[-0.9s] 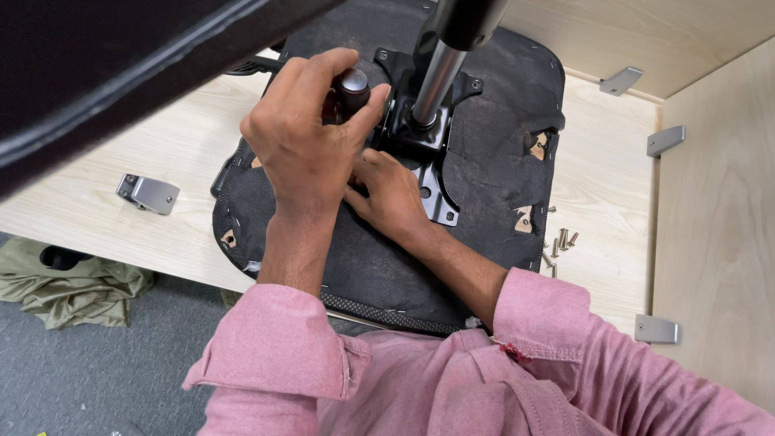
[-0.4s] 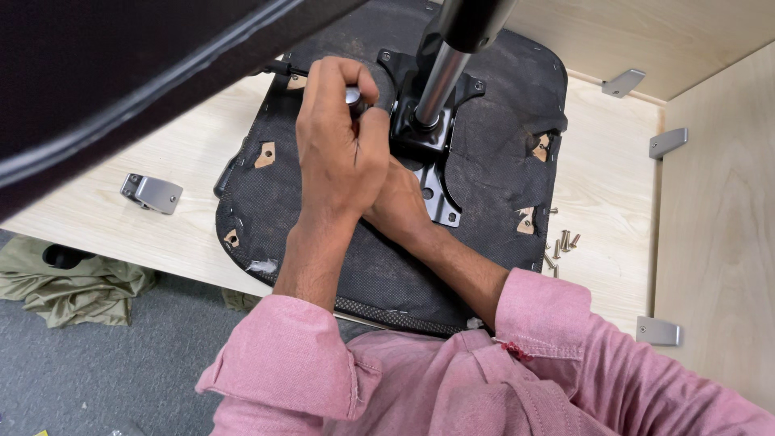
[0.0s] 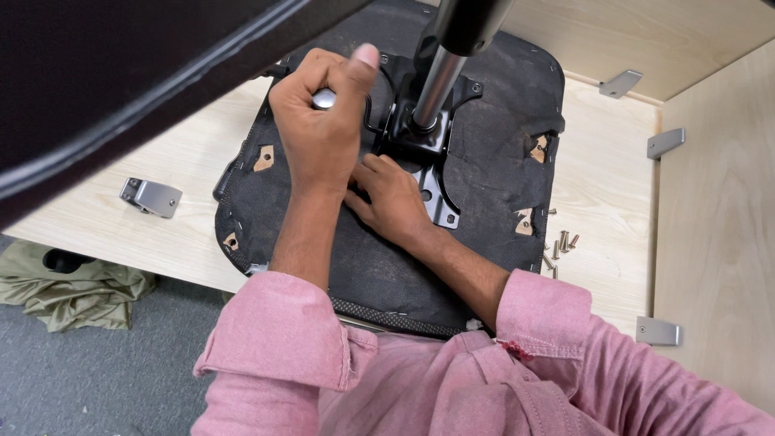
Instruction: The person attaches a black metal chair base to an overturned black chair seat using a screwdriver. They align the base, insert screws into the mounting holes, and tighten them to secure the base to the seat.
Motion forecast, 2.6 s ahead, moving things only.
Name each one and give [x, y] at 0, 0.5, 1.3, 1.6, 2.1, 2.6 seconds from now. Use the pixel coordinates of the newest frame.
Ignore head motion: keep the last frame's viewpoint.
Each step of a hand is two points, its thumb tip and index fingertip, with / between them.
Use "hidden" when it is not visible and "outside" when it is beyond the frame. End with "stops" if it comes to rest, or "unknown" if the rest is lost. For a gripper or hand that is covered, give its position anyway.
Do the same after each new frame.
screwdriver with dark handle and silver cap: [325, 103] [326, 119] [331, 129] [329, 127] [335, 128] [340, 124]
left hand: [360, 59]/[349, 109] [287, 45]/[314, 39] [319, 131]/[328, 130] [354, 187]/[343, 175] stops
right hand: [344, 193]/[352, 181] [344, 195]/[352, 183] [332, 116]/[311, 82] [330, 135]/[310, 104] [329, 129]/[311, 98] [313, 132]/[313, 93]

